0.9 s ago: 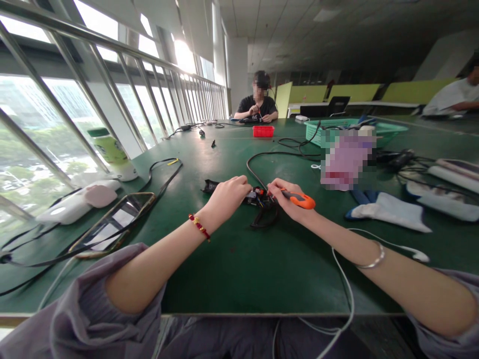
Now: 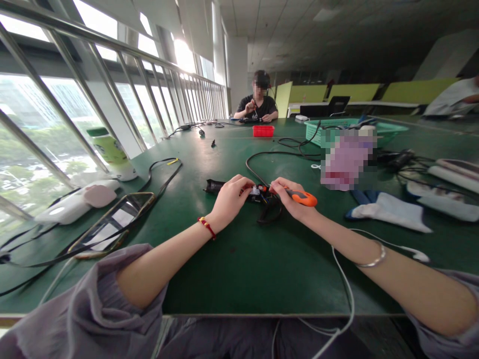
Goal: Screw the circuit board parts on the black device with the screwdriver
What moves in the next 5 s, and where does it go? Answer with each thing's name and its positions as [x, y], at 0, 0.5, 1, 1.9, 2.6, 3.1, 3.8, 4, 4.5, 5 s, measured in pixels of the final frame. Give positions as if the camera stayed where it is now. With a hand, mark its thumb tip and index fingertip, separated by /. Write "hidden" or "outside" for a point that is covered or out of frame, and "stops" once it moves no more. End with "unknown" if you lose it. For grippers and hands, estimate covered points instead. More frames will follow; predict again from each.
orange and black screwdriver: [297, 196] [295, 194] [301, 192] [304, 191] [305, 190] [309, 187] [307, 186] [305, 187] [297, 192] [292, 171]
left hand: [249, 188]/[255, 188] [259, 186]/[259, 183] [260, 190]/[261, 187] [265, 194]/[263, 193] [264, 196]/[262, 197] [261, 195]/[262, 196] [261, 195]/[263, 196] [260, 198]/[259, 199] [261, 192]/[258, 192] [260, 191]/[259, 188]
right hand: [271, 182]/[272, 194] [274, 181]/[274, 180] [277, 182]/[283, 193] [282, 186]/[295, 194] [280, 186]/[292, 199] [283, 182]/[294, 195] [281, 184]/[295, 197] [278, 186]/[292, 198] [269, 190]/[277, 200] [293, 171]/[300, 162]

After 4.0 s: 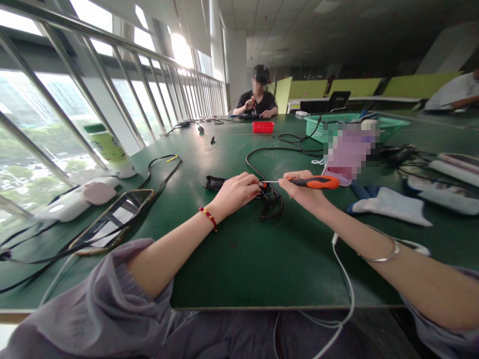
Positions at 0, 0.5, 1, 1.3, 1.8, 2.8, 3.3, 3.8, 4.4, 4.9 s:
orange and black screwdriver: [305, 182] [298, 186] [292, 166] [289, 167] [291, 168] [291, 176] [291, 174] [290, 174] [288, 171] [289, 181]
left hand: [260, 193]/[259, 195] [261, 187]/[258, 187] [260, 187]/[259, 184] [255, 188]/[255, 186] [249, 188]/[251, 189] stops
right hand: [278, 181]/[292, 193] [269, 185]/[277, 195] [293, 165]/[301, 156] [289, 168]/[295, 158] [289, 170]/[294, 162] [286, 172]/[286, 168] [285, 172]/[289, 162] [279, 177]/[288, 156] [282, 176]/[286, 160] [276, 180]/[287, 157]

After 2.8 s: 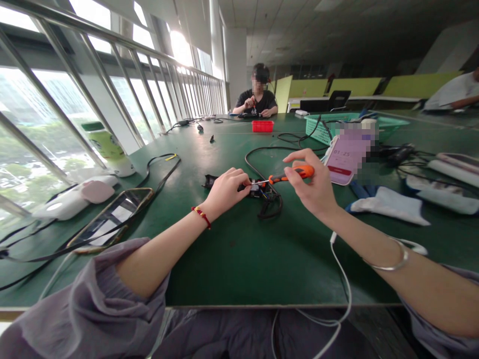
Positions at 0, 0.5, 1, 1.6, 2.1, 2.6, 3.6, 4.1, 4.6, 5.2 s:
orange and black screwdriver: [290, 175] [289, 173] [288, 173] [286, 170] [287, 180] [287, 182] [289, 185] [288, 181] [284, 171] [288, 183]
right hand: [284, 171]/[285, 167] [283, 171]/[287, 161] [277, 176]/[287, 155] [280, 175]/[284, 158] [274, 179]/[285, 155] [274, 178]/[278, 166] [272, 181]/[280, 162] [276, 177]/[282, 161] [274, 183]/[288, 149] [276, 177]/[280, 166]

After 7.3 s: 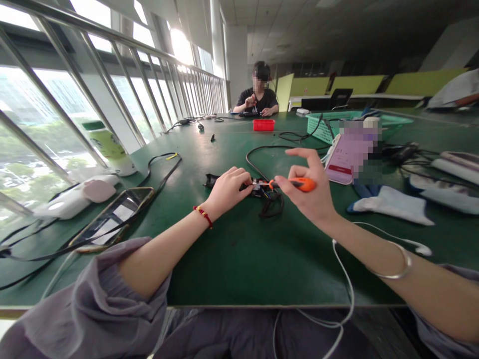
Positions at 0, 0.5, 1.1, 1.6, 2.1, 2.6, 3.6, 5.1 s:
orange and black screwdriver: [290, 183] [288, 177] [291, 185] [289, 178] [283, 168] [290, 185] [293, 181] [293, 180]
right hand: [275, 179]/[284, 158] [277, 178]/[283, 159] [275, 179]/[284, 160] [280, 176]/[283, 162] [277, 181]/[288, 150] [273, 181]/[291, 152] [289, 175]/[289, 186] [284, 173]/[286, 166]

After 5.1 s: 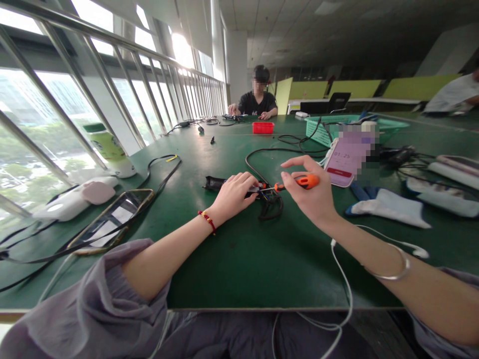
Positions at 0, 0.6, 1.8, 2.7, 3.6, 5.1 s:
orange and black screwdriver: [292, 183] [295, 175] [263, 216] [269, 197] [279, 184] [272, 187]
black corded device with exposed circuit board: [242, 187] [242, 187] [181, 175] [179, 158] [246, 190] [243, 190]
left hand: [256, 195]/[257, 189] [249, 196]/[243, 176] [190, 180]/[178, 175] [181, 160]/[179, 152] [194, 175]/[205, 167] [226, 173]/[229, 172]
right hand: [283, 177]/[285, 170] [284, 174]/[293, 158] [259, 228]/[253, 220] [262, 205]/[259, 198] [276, 194]/[271, 184] [266, 197]/[263, 187]

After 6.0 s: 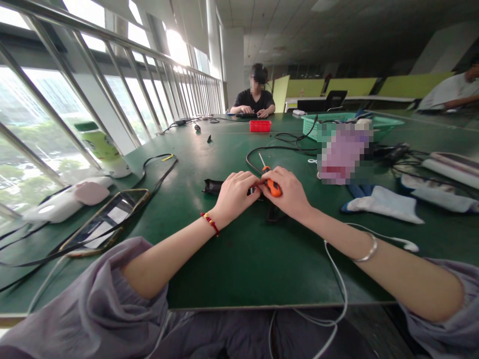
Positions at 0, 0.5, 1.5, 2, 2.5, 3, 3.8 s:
orange and black screwdriver: [271, 182] [275, 181] [267, 180] [287, 169] [285, 173] [282, 175] [296, 165]
left hand: [258, 188]/[259, 189] [252, 186]/[254, 188] [248, 189]/[252, 190] [263, 188]/[268, 189] [265, 191]/[266, 193] [265, 194]/[267, 196] [253, 195]/[251, 176]
right hand: [262, 186]/[261, 184] [269, 185]/[266, 183] [253, 187]/[260, 182] [278, 169]/[280, 164] [276, 174]/[279, 170] [274, 177]/[277, 174] [293, 156]/[296, 162]

